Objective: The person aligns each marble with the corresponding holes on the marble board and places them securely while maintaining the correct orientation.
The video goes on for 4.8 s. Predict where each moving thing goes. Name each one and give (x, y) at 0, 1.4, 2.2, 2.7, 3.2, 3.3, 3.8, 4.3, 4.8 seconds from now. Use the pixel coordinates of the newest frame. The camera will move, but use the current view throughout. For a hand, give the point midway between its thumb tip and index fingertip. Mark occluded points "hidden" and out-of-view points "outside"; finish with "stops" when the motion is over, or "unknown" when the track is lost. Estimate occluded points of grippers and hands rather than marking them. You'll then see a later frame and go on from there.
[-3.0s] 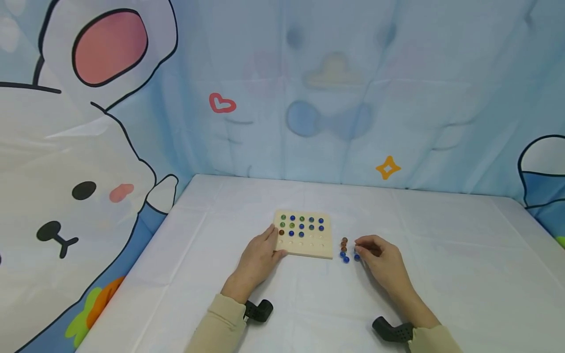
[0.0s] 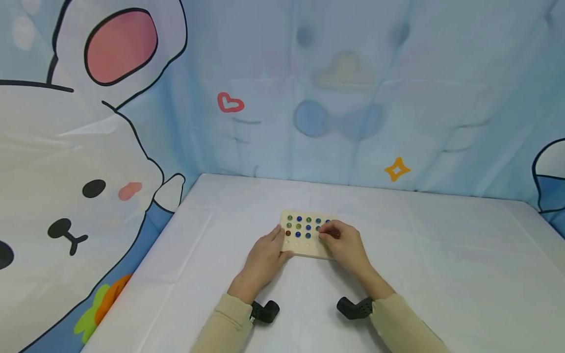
right hand: (334, 231) (329, 232) (350, 227) (362, 230) (375, 238) (377, 240) (382, 247) (380, 252) (377, 254)

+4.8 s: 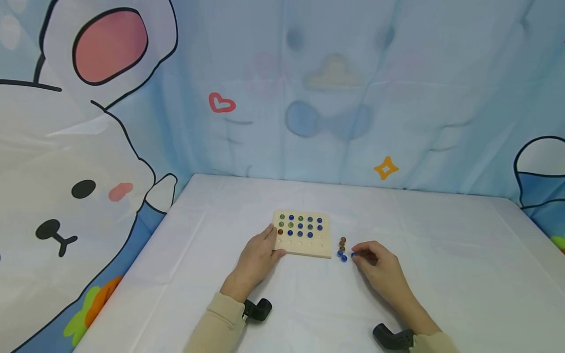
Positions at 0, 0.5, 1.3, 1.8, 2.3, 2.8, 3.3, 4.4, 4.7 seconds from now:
blue glass marble: (354, 254) (354, 253) (342, 243) (333, 237) (323, 236) stops
right hand: (367, 251) (368, 248) (358, 237) (347, 233) (338, 232) (335, 232) (334, 233) (351, 229) (358, 232)

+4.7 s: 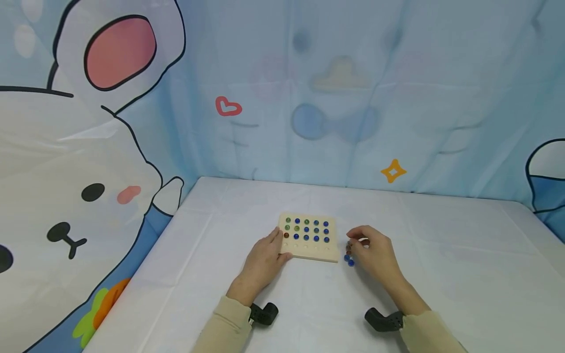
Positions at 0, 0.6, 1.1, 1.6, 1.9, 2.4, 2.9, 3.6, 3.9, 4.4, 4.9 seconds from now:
red-brown glass marble: hidden (350, 243) (350, 243) (349, 243) (349, 243) (349, 239) (339, 235) (318, 237) (309, 238) (293, 240) (286, 241)
right hand: (365, 236) (370, 241) (364, 238) (363, 239) (364, 239) (363, 237) (353, 233) (333, 237) (324, 237) (308, 239) (301, 240)

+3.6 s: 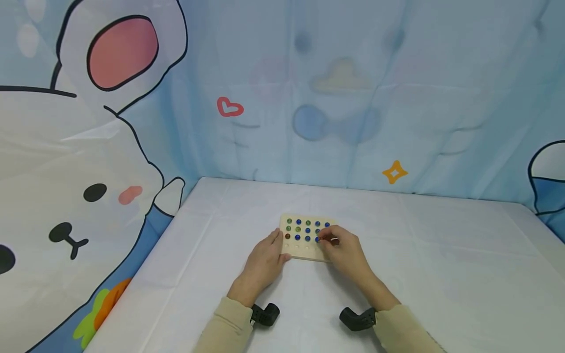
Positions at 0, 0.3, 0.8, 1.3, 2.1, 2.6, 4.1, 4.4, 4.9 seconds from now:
red-brown glass marble: (320, 238) (310, 238) (294, 241) (287, 242) stops
right hand: (334, 238) (325, 238) (309, 240) (303, 241) (301, 241) (303, 240) (367, 238) (367, 242) (361, 243)

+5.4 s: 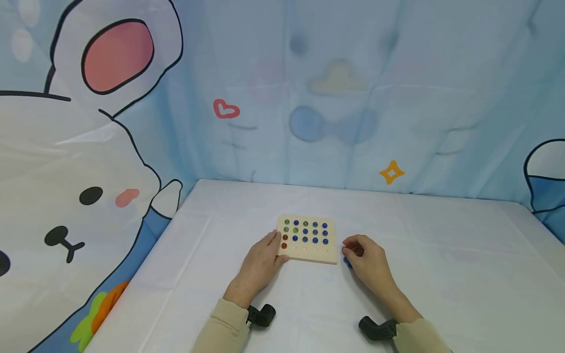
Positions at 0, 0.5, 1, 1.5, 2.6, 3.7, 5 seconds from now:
amber-brown glass marble: (344, 248) (344, 248) (341, 244) (328, 240) (297, 244) stops
right hand: (357, 244) (358, 244) (355, 239) (341, 237) (312, 241) (309, 242) (336, 239)

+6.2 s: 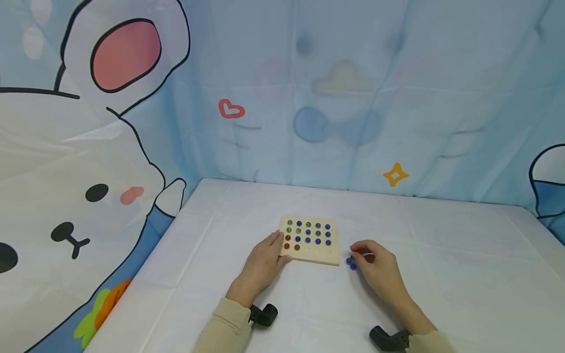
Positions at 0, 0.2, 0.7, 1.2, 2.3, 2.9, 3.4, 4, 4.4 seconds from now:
red-brown glass marble: (353, 256) (352, 255) (352, 255) (353, 255) (332, 244) (314, 246) (306, 248) stops
right hand: (365, 248) (365, 249) (364, 251) (366, 250) (347, 241) (329, 244) (320, 245) stops

